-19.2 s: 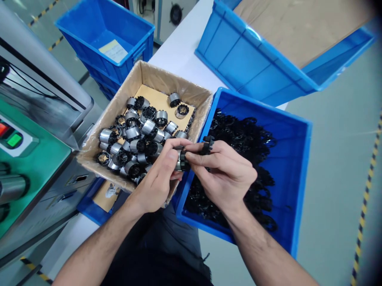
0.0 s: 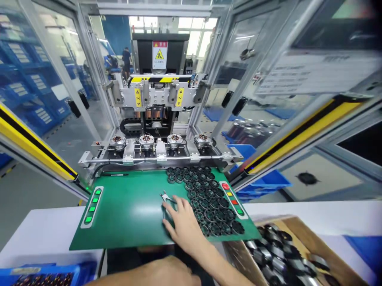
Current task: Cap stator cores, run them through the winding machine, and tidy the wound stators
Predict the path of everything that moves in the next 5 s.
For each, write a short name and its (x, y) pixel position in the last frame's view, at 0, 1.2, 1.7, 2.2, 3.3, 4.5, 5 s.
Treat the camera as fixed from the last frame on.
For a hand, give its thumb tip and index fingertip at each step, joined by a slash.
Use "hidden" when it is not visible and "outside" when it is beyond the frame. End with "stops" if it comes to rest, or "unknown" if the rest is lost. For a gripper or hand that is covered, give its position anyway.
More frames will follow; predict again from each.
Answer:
copper-wound stator: (118, 140) (121, 143) (111, 126) (115, 199) (126, 191) (120, 208) (105, 204)
copper-wound stator: (146, 139) (145, 139) (135, 175) (128, 198) (136, 192) (127, 207) (111, 206)
copper-wound stator: (175, 138) (175, 138) (175, 138) (175, 138) (177, 130) (118, 199) (106, 196)
copper-wound stator: (202, 138) (202, 138) (202, 138) (202, 138) (204, 134) (125, 199) (111, 198)
left hand: outside (122, 149)/(119, 144) (118, 136)/(114, 138) (114, 206)/(115, 198) (180, 137)/(176, 131) (118, 214)/(118, 201) (104, 211)/(106, 197)
right hand: (166, 219)/(162, 203) (142, 150)/(144, 147) (138, 181)/(139, 183) (137, 199)/(135, 191) (203, 147)/(205, 146) (123, 211)/(125, 200) (108, 210)/(111, 197)

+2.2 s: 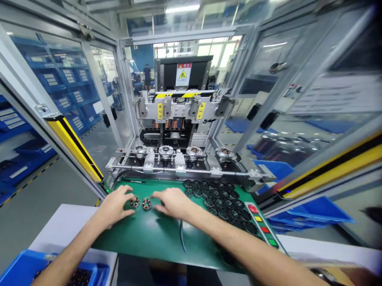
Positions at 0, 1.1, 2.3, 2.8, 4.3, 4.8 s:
copper-wound stator: (134, 203) (146, 196) (137, 213) (125, 206) hidden hidden
copper-wound stator: (147, 204) (155, 199) (146, 213) (132, 209) hidden hidden
copper-wound stator: (195, 150) (198, 141) (137, 203) (126, 199) hidden hidden
copper-wound stator: (224, 152) (227, 147) (145, 203) (133, 200) hidden hidden
left hand: (133, 209)/(135, 203) (201, 149)/(197, 142) (136, 218)/(136, 206) (123, 213)/(126, 200) unknown
right hand: (156, 207)/(153, 198) (227, 160)/(229, 159) (140, 216)/(142, 205) (127, 212)/(130, 201) outside outside

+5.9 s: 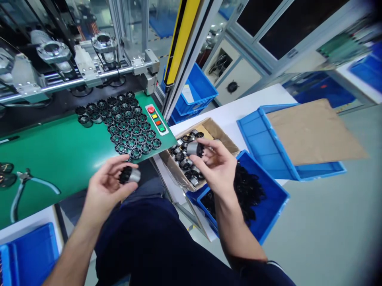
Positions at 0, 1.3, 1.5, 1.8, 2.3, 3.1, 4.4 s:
silver stator core with black caps: (130, 176) (82, 166) (84, 168) outside (25, 31) (38, 38) (47, 34)
silver stator core with black caps: (195, 149) (169, 140) (167, 140) (135, 70) (95, 31) (99, 38) (101, 28)
left hand: (138, 181)/(129, 163) (92, 167)/(88, 159) (93, 171)/(90, 163) (43, 105)/(32, 88) (51, 58)/(43, 43) (52, 58)/(50, 46) unknown
right hand: (188, 156)/(195, 141) (166, 142)/(171, 135) (166, 141)/(171, 135) (140, 88)/(142, 72) (95, 46)/(93, 35) (100, 53)/(97, 40) (196, 92)/(191, 87)

